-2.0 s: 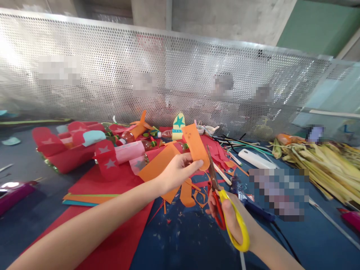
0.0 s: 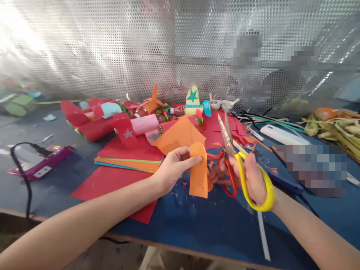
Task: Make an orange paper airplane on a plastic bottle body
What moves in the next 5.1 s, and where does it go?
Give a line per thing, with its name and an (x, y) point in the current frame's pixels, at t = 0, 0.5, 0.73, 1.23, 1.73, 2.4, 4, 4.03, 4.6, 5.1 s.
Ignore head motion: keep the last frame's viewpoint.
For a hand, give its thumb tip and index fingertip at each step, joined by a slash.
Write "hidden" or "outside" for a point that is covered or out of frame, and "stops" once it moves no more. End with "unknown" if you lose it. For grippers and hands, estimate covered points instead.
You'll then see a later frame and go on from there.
scissors with yellow and red handles: (235, 156) (223, 182) (219, 182) (221, 183) (223, 185) hidden (236, 156) (237, 154) (247, 148) (227, 173)
orange paper strip with rounded tip: (198, 170) (199, 164) (198, 167) (198, 171) (194, 164) (194, 165) (199, 165) (200, 166) (206, 165) (183, 130)
left hand: (204, 158)/(202, 156) (198, 150)/(197, 148) (200, 152)/(196, 149) (199, 150)/(194, 147) (197, 148)/(192, 145) (197, 147)/(191, 145) (198, 150)/(190, 152) (198, 150)/(190, 152) (207, 163)/(203, 166) (181, 131)/(183, 138)
right hand: (251, 152)/(224, 172) (227, 200)/(206, 188) (227, 206)/(201, 188) (211, 208)/(202, 191) (216, 206)/(206, 192) unknown

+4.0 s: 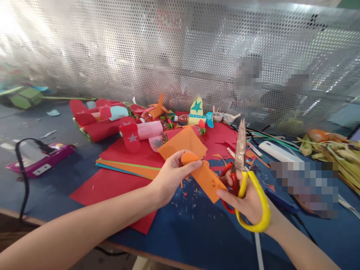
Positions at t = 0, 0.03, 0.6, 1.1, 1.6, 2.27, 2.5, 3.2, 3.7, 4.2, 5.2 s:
scissors with yellow and red handles: (241, 171) (242, 170) (251, 165) (233, 187) (231, 190) (231, 190) (231, 190) (231, 166) (223, 160) (219, 163) (219, 163)
orange paper strip with rounded tip: (205, 177) (206, 177) (210, 177) (192, 141) (201, 154) (202, 158) (202, 159) (194, 157) (195, 161) (208, 167) (202, 174)
wide rounded orange paper wing: (204, 178) (204, 178) (204, 178) (204, 178) (204, 178) (204, 178) (204, 178) (204, 178) (204, 178) (209, 186) (222, 207)
left hand: (206, 162)/(197, 163) (206, 162)/(197, 163) (212, 175)/(207, 178) (190, 142)/(191, 149) (198, 153)/(203, 157) (203, 155)/(204, 162) (202, 156)/(204, 161) (196, 156)/(197, 155) (198, 159)/(192, 156) (212, 176)/(205, 172) (202, 185)/(204, 181)
right hand: (217, 189)/(232, 189) (217, 187)/(233, 188) (229, 171)/(238, 177) (236, 202)/(227, 200) (233, 201)/(226, 203) (232, 200)/(226, 204) (231, 202)/(232, 207) (226, 175)/(230, 177) (225, 166)/(224, 162) (215, 173)/(214, 169) (220, 191)/(219, 191)

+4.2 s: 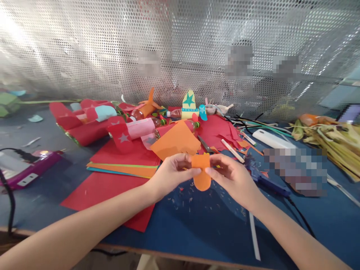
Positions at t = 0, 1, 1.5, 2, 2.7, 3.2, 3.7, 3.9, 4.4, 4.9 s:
orange paper strip with rounded tip: (200, 161) (196, 168) (196, 169) (197, 169) (198, 170) (198, 171) (199, 175) (198, 178) (197, 173) (197, 169)
wide rounded orange paper wing: (202, 180) (216, 199) (206, 196) (207, 196) (205, 195) (204, 197) (205, 195) (205, 196) (204, 195) (220, 170)
left hand: (204, 170)/(198, 167) (196, 179)/(199, 176) (193, 178)/(196, 178) (194, 181)/(191, 181) (193, 181)/(197, 179) (192, 180)/(193, 180) (195, 179)/(196, 179) (199, 178)/(198, 180) (197, 177)/(196, 178) (192, 175)/(197, 178)
right hand: (207, 167)/(206, 163) (214, 183)/(213, 183) (204, 181)/(205, 182) (204, 182)/(202, 183) (210, 183)/(204, 182) (209, 185)/(201, 186) (210, 180)/(202, 186) (209, 184)/(202, 187) (212, 183)/(209, 181) (221, 163)/(222, 169)

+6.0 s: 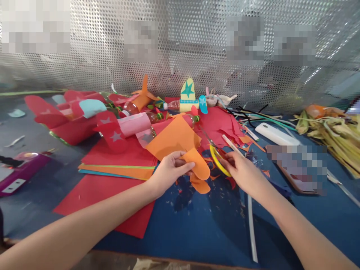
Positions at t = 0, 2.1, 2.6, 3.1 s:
scissors with yellow and red handles: (217, 154) hidden (221, 185) (222, 184)
wide rounded orange paper wing: (197, 164) (191, 157) stops
left hand: (198, 163)/(194, 160) (191, 158)/(183, 156) stops

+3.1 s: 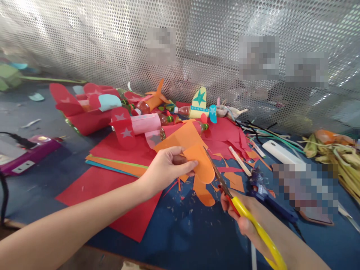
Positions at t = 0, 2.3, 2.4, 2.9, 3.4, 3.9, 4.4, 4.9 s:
scissors with yellow and red handles: (231, 197) (233, 201) (233, 201) (231, 199) (229, 198) (234, 177) (224, 174) (225, 170)
wide rounded orange paper wing: (201, 164) (207, 179) (209, 180) (208, 179) (206, 177) (205, 176) (207, 183) (219, 195)
left hand: (200, 164)/(192, 162) (208, 174)/(203, 173) (209, 174)/(202, 174) (209, 175)/(204, 173) (208, 172)/(203, 172) (206, 168)/(204, 172) (205, 170)/(204, 172) (207, 180)/(208, 182)
right hand: (240, 218)/(231, 216) (244, 230)/(224, 214) (245, 229)/(224, 216) (238, 223)/(230, 217) (232, 217)/(236, 217) (225, 181)/(227, 184) (231, 180)/(228, 179) (227, 185)/(230, 186)

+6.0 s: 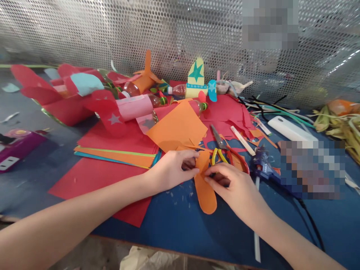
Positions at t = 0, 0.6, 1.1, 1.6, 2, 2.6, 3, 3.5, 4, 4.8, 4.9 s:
wide rounded orange paper wing: (206, 194) (204, 195) (204, 195) (210, 202) stops
dark blue hot glue gun: (268, 170) (268, 170) (268, 170) (268, 170) (268, 170) (269, 169) (288, 180) (255, 210) (237, 204) stops
left hand: (200, 170)/(204, 165) (196, 174)/(205, 161) (195, 173)/(205, 161) (195, 169)/(198, 164) (193, 169)/(203, 169) (196, 169)/(203, 170) (194, 168)/(202, 170) (194, 174)/(206, 174) stops
right hand: (208, 177)/(206, 179) (210, 179)/(204, 183) (215, 182)/(205, 184) (214, 187)/(207, 192) (267, 160)/(271, 152) (272, 178)/(266, 166) (274, 186)/(277, 177) (249, 215)/(242, 210) (234, 214)/(235, 220) (233, 216)/(242, 231) (236, 215)/(239, 217)

